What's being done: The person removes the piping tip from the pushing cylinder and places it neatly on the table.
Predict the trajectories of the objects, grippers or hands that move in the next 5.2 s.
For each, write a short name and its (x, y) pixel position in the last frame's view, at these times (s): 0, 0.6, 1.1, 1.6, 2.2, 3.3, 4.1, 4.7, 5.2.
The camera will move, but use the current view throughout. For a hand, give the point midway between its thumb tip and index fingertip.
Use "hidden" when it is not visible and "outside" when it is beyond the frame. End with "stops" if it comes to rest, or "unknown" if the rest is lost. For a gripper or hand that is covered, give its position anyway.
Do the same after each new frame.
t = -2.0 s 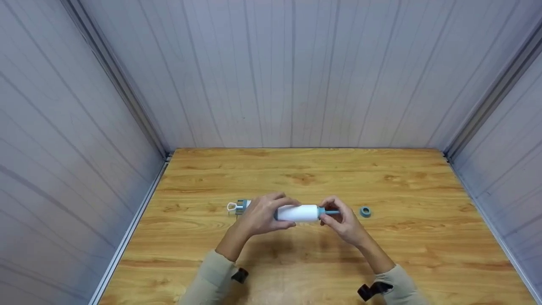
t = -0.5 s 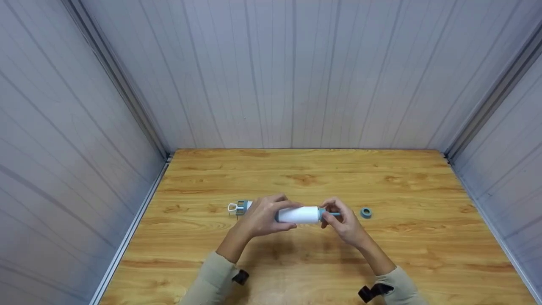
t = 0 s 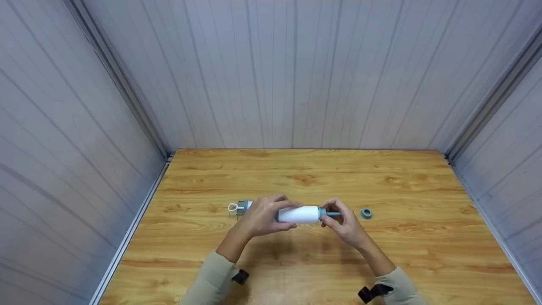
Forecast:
white pushing cylinder with blue end and straight plunger: (295, 215) (295, 215) (294, 216) (294, 214) (295, 214) (279, 217) (265, 216) (260, 217) (258, 225)
left hand: (297, 214) (296, 214) (296, 214) (296, 214) (297, 213) (282, 214) (265, 214) (259, 216) (257, 224)

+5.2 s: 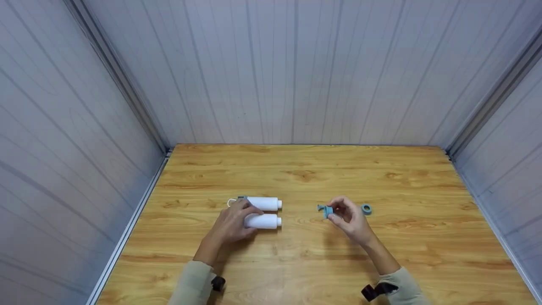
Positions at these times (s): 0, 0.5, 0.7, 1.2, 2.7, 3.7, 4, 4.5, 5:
long blue piping tip: (336, 210) (336, 210) (336, 210) (335, 210) (337, 211) (336, 213) (332, 210) (326, 207) (324, 209)
blue screw ring: (329, 211) (328, 211) (329, 211) (328, 211) (331, 212) (326, 210) (323, 208) (318, 205) (316, 206)
left hand: (257, 220) (256, 224) (256, 225) (258, 227) (259, 227) (276, 209) (284, 206) (301, 205) (308, 203)
right hand: (326, 210) (326, 209) (326, 210) (326, 210) (329, 210) (325, 209) (321, 207) (316, 204) (314, 204)

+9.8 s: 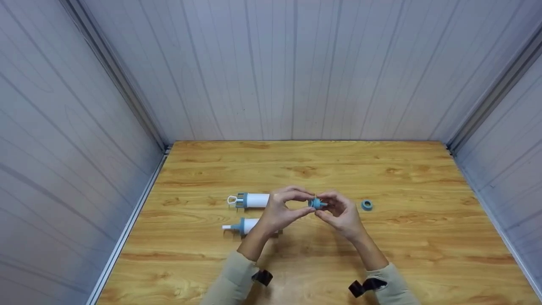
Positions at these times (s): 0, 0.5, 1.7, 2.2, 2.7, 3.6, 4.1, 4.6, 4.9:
long blue piping tip: (322, 204) (321, 205) (315, 202) (319, 199) (328, 197) (331, 210) (329, 219) (328, 225) (328, 228)
blue screw ring: (317, 203) (317, 204) (330, 201) (342, 201) (356, 203) (365, 211) (368, 220) (370, 226) (368, 229)
left hand: (312, 202) (311, 203) (306, 202) (312, 198) (320, 196) (323, 209) (323, 218) (322, 223) (323, 225)
right hand: (315, 203) (316, 204) (328, 201) (340, 201) (354, 203) (364, 211) (365, 220) (367, 225) (369, 227)

